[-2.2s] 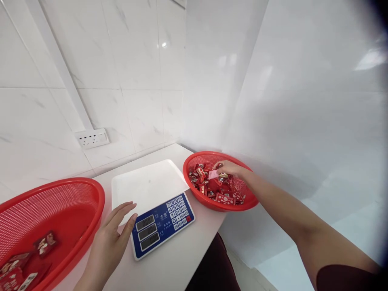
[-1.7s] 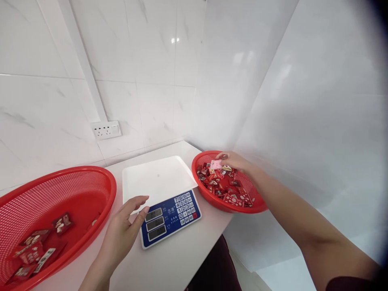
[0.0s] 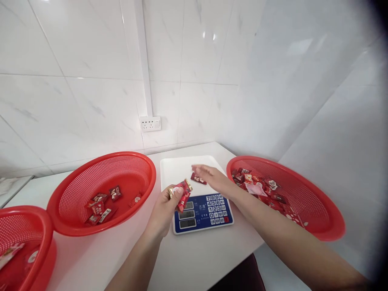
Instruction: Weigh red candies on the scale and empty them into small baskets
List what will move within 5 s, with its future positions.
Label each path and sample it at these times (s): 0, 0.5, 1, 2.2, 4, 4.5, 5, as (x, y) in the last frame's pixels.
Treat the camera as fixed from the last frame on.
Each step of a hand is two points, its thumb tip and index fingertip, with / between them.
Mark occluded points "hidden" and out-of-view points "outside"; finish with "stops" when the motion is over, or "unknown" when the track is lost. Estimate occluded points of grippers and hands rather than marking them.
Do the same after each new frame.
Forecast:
dark red candy packet: (198, 178) (195, 176) (193, 170) (198, 170) stops
red and gold candy packet: hidden (188, 184) (184, 171) stops
red candy packet with white lettering: (181, 195) (163, 185) (163, 186) (202, 233) (197, 182) stops
left hand: (184, 187)/(185, 194) (170, 181)/(168, 175) (169, 182)/(167, 175) (203, 208)/(202, 216) unknown
right hand: (194, 170)/(190, 168) (197, 176)/(193, 174) (190, 180)/(185, 175) (210, 223)/(211, 236) (269, 189)/(263, 187) unknown

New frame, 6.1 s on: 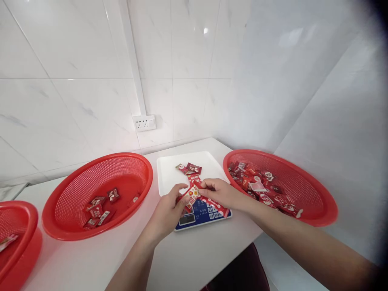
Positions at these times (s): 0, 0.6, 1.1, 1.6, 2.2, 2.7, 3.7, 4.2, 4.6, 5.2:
cream and red patterned candy packet: (191, 196) (179, 178) stops
long red snack packet: (215, 206) (224, 189) (229, 177) hidden hidden hidden hidden hidden hidden hidden
small orange-red candy: hidden hidden hidden hidden hidden hidden hidden hidden (235, 160) (187, 180)
left hand: (189, 196)/(190, 188) (177, 189)/(178, 184) (176, 187)/(174, 179) (182, 192)/(181, 182) (179, 190)/(176, 180) (169, 186)/(166, 175) (163, 184)/(162, 174) stops
right hand: (197, 191)/(203, 196) (198, 184)/(193, 186) (219, 165)/(214, 165) (242, 188)/(234, 177) (246, 164)/(245, 167) (212, 173)/(203, 170) (242, 179)/(239, 177) (244, 182)/(244, 175) (238, 162)/(234, 157) (192, 179)/(185, 178)

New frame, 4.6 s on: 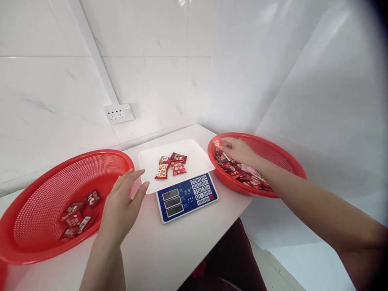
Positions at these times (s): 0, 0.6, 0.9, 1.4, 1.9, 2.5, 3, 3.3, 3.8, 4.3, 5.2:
small orange-red candy: (218, 145) (171, 172) (173, 173) (174, 170) stops
left hand: (146, 182)/(143, 172) (142, 183)/(140, 171) (142, 183)/(141, 171) (136, 182)/(134, 171) (140, 180)/(137, 169) (147, 180)/(145, 171) (149, 180)/(146, 172) (149, 180)/(147, 173) (172, 200)/(174, 192) (198, 257)/(202, 252) (194, 256)/(198, 248)
right hand: (221, 147)/(217, 142) (176, 170)/(169, 171) (176, 172)/(172, 167) (203, 168)/(196, 158) (232, 183)/(227, 175) (232, 182)/(229, 175) (231, 182)/(229, 175) (231, 183)/(229, 175) (232, 182)/(230, 175) stops

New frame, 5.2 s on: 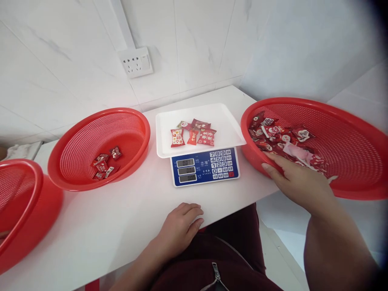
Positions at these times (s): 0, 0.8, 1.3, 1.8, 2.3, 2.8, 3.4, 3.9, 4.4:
left hand: (200, 220)/(205, 215) (198, 217)/(205, 212) (189, 205)/(193, 197) (170, 188)/(172, 182) (168, 187)/(171, 182) (171, 188)/(164, 169) unknown
right hand: (266, 163)/(266, 155) (265, 163)/(265, 155) (267, 161)/(267, 148) (259, 163)/(260, 148) (266, 170)/(264, 159) (234, 165)/(235, 153) (231, 165)/(229, 152) (232, 167)/(233, 151) (297, 145)/(287, 138)

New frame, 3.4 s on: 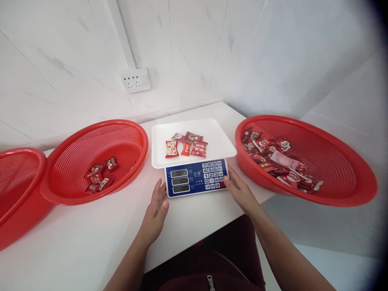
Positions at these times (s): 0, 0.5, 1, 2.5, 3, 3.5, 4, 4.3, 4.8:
right hand: (223, 175)/(221, 163) (224, 177)/(225, 162) (279, 157)/(271, 151) (284, 146)/(277, 149) (252, 158)/(244, 155) (263, 148)/(255, 149) (247, 154)/(242, 152) (243, 154)/(241, 152) (262, 140)/(261, 137)

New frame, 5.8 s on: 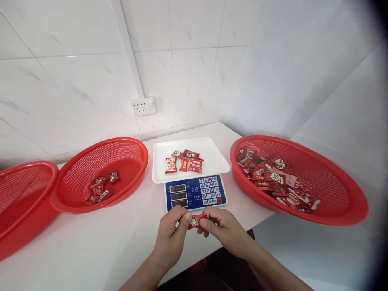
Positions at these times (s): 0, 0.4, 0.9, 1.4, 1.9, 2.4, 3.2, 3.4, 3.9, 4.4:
small red candy with white emblem: (197, 221) (191, 177) (184, 169) stops
red plastic basket with a few candies: (101, 175) (101, 175) (101, 175) (101, 175) (101, 175) (101, 175) (103, 179) (84, 245) outside outside
red plastic mesh basket: (24, 205) (24, 205) (24, 205) (24, 205) (24, 205) (24, 205) outside outside (106, 181) (97, 184)
left hand: (190, 211)/(189, 227) (170, 202)/(175, 206) (134, 210)/(139, 211) (145, 211)/(148, 212) (149, 212)/(149, 213) (148, 212)/(149, 213) (73, 184)/(57, 190) (66, 203)/(65, 194) (46, 206)/(67, 196) (53, 174)/(58, 163)
right hand: (197, 218)/(202, 230) (195, 176)/(194, 179) (236, 188)/(232, 181) (260, 191)/(255, 182) (256, 190)/(251, 182) (251, 192)/(246, 185) (249, 197)/(245, 190) (247, 197)/(243, 190) (240, 200)/(237, 193) (235, 196)/(231, 190)

